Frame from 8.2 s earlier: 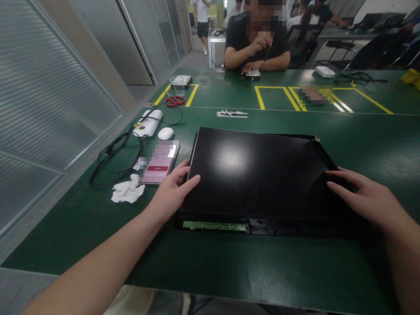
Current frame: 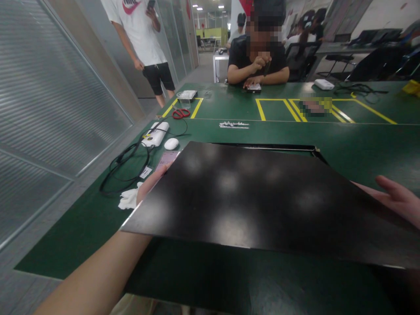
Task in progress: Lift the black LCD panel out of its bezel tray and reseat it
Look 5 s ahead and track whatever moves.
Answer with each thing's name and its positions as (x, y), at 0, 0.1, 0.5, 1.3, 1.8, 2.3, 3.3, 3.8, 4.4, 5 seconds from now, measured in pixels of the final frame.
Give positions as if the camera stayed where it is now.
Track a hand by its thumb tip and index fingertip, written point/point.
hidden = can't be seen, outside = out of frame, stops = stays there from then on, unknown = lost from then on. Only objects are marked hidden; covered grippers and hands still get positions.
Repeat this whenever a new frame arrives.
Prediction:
black LCD panel: (256, 194) (254, 188) (237, 184) (235, 182) (243, 184) (253, 186) (261, 183) stops
right hand: (370, 181)/(346, 182) (365, 185)/(349, 179) (332, 196)/(325, 178) (349, 190)/(346, 179) (348, 188)/(355, 181) (352, 190)/(358, 181) (348, 189)/(353, 186) (341, 189)/(343, 187) (340, 190)/(339, 189) (339, 191)/(337, 191)

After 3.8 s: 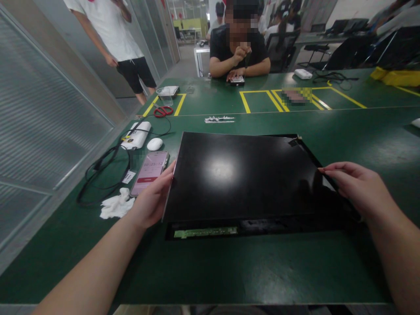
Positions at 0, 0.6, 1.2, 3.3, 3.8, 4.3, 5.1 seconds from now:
left hand: (179, 172)/(184, 159) (183, 179)/(182, 162) (186, 180)/(185, 162) (187, 183)/(184, 164) (186, 181)/(185, 167) (188, 185)/(188, 172) (188, 187)/(188, 175)

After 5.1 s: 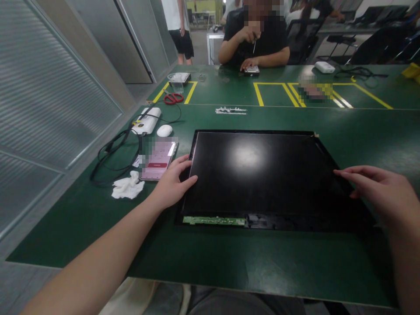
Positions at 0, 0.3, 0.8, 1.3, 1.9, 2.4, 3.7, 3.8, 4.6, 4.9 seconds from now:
left hand: (196, 176)/(196, 164) (196, 176)/(196, 163) (197, 175)/(197, 163) (194, 174)/(197, 163) (196, 176)/(196, 162) (194, 178)/(195, 160) (188, 168)/(182, 155) (188, 168)/(181, 154) (192, 169)/(189, 154) (192, 168)/(188, 154)

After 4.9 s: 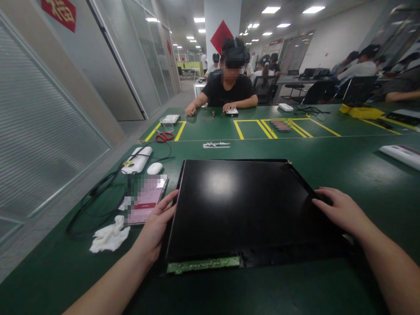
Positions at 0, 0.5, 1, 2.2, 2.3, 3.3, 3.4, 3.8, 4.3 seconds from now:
black LCD panel: (245, 204) (245, 203) (244, 204) (244, 206) (244, 206) (241, 199) (241, 198) (243, 198) (246, 191)
left hand: (182, 206)/(178, 191) (190, 202)/(184, 195) (193, 212)/(188, 197) (180, 205)/(182, 192) (181, 204)/(181, 192) (185, 209)/(183, 189) (185, 209)/(182, 188) (186, 207)/(183, 188) (175, 200)/(167, 184)
right hand: (313, 197)/(312, 195) (312, 197)/(311, 195) (311, 198)/(311, 195) (313, 198)/(309, 193) (313, 197)/(309, 193) (308, 191)/(306, 184) (309, 191)/(306, 185) (314, 189)/(310, 186) (332, 186)/(319, 174)

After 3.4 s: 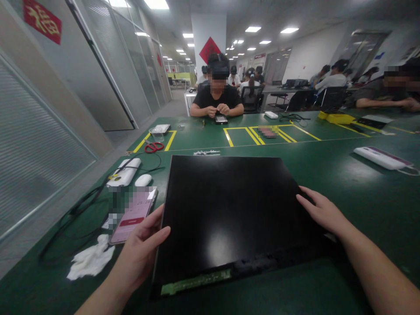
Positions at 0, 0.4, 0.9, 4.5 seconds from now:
black LCD panel: (232, 207) (234, 206) (237, 199) (325, 171)
left hand: (175, 223)/(172, 201) (175, 220)/(173, 200) (164, 214)/(157, 197) (183, 228)/(186, 221)
right hand: (296, 194)/(293, 188) (300, 193)/(297, 189) (315, 189)/(304, 178) (341, 192)/(350, 187)

